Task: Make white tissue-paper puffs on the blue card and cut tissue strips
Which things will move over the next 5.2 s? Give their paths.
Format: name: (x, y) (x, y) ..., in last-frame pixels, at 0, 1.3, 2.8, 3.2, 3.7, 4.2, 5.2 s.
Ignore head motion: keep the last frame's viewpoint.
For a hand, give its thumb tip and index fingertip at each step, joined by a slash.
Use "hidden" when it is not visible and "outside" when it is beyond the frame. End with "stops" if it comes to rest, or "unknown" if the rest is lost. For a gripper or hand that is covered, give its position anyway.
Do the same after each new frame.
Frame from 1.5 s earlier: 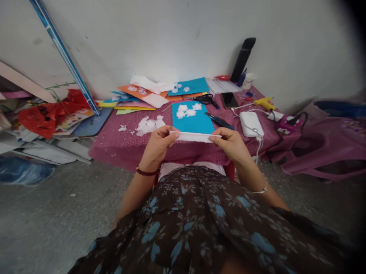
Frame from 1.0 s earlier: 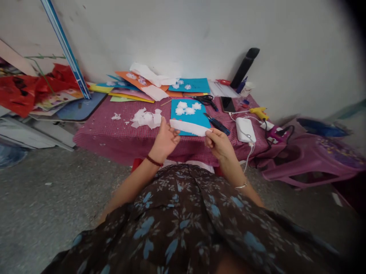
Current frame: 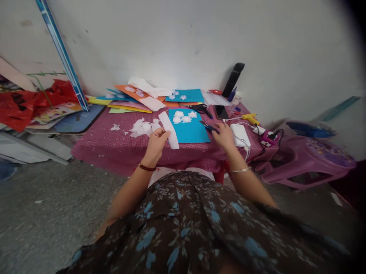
white tissue strip: (170, 129) (165, 133) (163, 122) (164, 120) (166, 119) (169, 117) (175, 124)
black and blue utility knife: (211, 128) (202, 160) (194, 132) (196, 134) (198, 133) (200, 133) (205, 134)
left hand: (172, 133)/(168, 135) (169, 132)/(164, 132) (173, 125)/(171, 123) (176, 124)/(176, 122) (177, 121)/(176, 121) (179, 118)/(181, 122) (185, 133)/(182, 136)
right hand: (212, 133)/(212, 128) (203, 159)/(193, 152) (195, 133)/(188, 137) (197, 135)/(190, 139) (199, 134)/(191, 138) (200, 134)/(192, 138) (205, 136)/(196, 139)

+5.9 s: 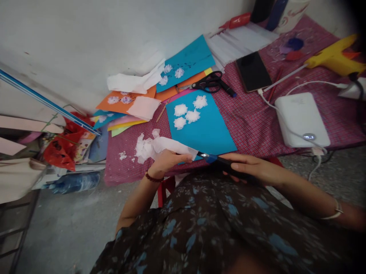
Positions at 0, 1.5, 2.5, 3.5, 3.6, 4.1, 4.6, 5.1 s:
white tissue strip: (176, 146) (179, 152) (184, 154) (190, 153) (191, 152) (192, 146) (194, 151) (194, 153)
left hand: (191, 157)/(189, 160) (190, 168)/(190, 164) (186, 158)/(190, 170) (200, 164)/(200, 164) (203, 163)/(202, 164) (198, 153)/(199, 156) (202, 160)/(202, 159) (203, 164)/(201, 166)
right hand: (229, 165)/(215, 160) (228, 172)/(214, 167) (225, 168)/(214, 164) (224, 166)/(212, 162) (224, 165)/(212, 161) (228, 166)/(216, 159) (233, 167)/(219, 162) (235, 170)/(221, 165)

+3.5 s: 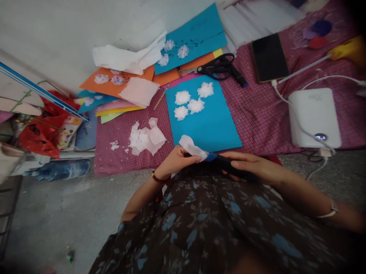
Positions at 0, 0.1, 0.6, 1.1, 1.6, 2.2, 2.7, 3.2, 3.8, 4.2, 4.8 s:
white tissue strip: (192, 148) (193, 146) (195, 140) (196, 145) (197, 148) (210, 135) (207, 141) (198, 141) (191, 138) (193, 141) (193, 142)
black and blue utility knife: (225, 164) (226, 164) (230, 163) (233, 166) (234, 168) (258, 161) (254, 160) (246, 162) (238, 160) (236, 161) (235, 163)
left hand: (202, 159)/(202, 159) (205, 159)/(204, 160) (202, 148)/(201, 150) (205, 156)/(204, 155) (207, 160)/(204, 162) (188, 130)/(210, 113) (203, 144)/(203, 135) (200, 140)/(198, 134) (196, 138)/(192, 135) (203, 145)/(200, 140) (201, 147)/(200, 138)
right hand: (229, 164)/(215, 157) (229, 163)/(214, 156) (234, 164)/(219, 155) (239, 166)/(222, 158) (242, 168)/(224, 161) (268, 162)/(247, 153) (262, 161)/(244, 152) (250, 161)/(235, 151) (243, 163)/(229, 153) (240, 164)/(226, 155) (241, 163)/(224, 156)

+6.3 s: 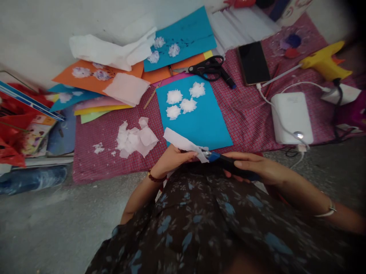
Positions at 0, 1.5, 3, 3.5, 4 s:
white tissue strip: (185, 144) (186, 149) (195, 141) (199, 148) (195, 143)
black and blue utility knife: (226, 164) (226, 166) (231, 158) (229, 162) (229, 161)
left hand: (199, 154)/(198, 152) (194, 154)/(189, 166) (196, 137)/(199, 131) (202, 149)/(200, 134) (200, 149)/(198, 135)
right hand: (232, 164)/(217, 160) (233, 166)/(214, 160) (238, 158)/(222, 150) (233, 161)/(217, 155) (235, 161)/(218, 154)

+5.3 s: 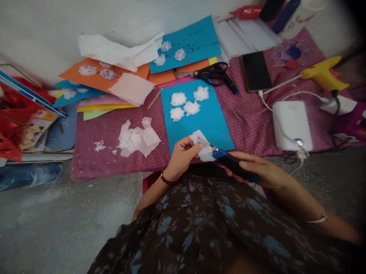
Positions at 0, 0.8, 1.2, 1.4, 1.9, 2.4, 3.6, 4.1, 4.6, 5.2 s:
white tissue strip: (202, 145) (204, 148) (203, 148) (200, 146) (202, 152) (204, 152) (137, 126) (113, 125) stops
black and blue utility knife: (230, 162) (230, 163) (228, 162) (230, 163) (227, 161) (226, 161) (234, 136) (236, 136) (234, 133) (226, 130)
left hand: (203, 144)/(194, 150) (200, 141)/(192, 155) (198, 141)/(193, 153) (194, 140)/(190, 151) (199, 145)/(196, 154) (204, 146)/(201, 145) (128, 118)/(119, 114) (90, 125)/(85, 121) (129, 143)/(123, 138) (146, 133)/(147, 136)
right hand: (239, 164)/(221, 158) (236, 162)/(220, 158) (235, 162)/(218, 156) (238, 162)/(220, 156) (234, 161)/(217, 156) (232, 162)/(216, 156) (239, 142)/(232, 130) (238, 141)/(233, 133) (236, 142)/(234, 128) (229, 136)/(230, 124)

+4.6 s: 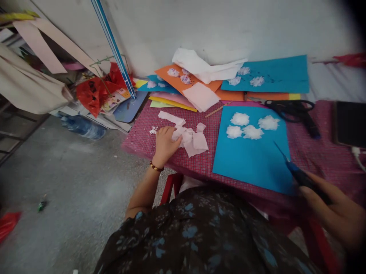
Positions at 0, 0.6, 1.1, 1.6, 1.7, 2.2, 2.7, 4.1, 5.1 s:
black and blue utility knife: (301, 178) (290, 170) (299, 176) (299, 176) (299, 176) (299, 176) (299, 176) (299, 176) (273, 202)
white tissue piece: (197, 143) (208, 143) (244, 145) (239, 161) (237, 155) (243, 159) (247, 172) (225, 163) (208, 147)
left hand: (179, 137)/(177, 131) (204, 135)/(202, 138) (231, 147)/(230, 153) (231, 162)/(222, 162) (218, 153)/(212, 155) (220, 156)/(219, 155) (227, 164)/(219, 165) (238, 166)/(232, 162) (211, 150)/(209, 148)
right hand: (301, 189)/(300, 173) (292, 178)/(296, 165) (279, 158)/(251, 150) (256, 161)/(257, 163) (262, 161)/(266, 164) (268, 163)/(260, 162) (275, 174)/(271, 175) (254, 181)/(248, 184) (280, 205)/(258, 188)

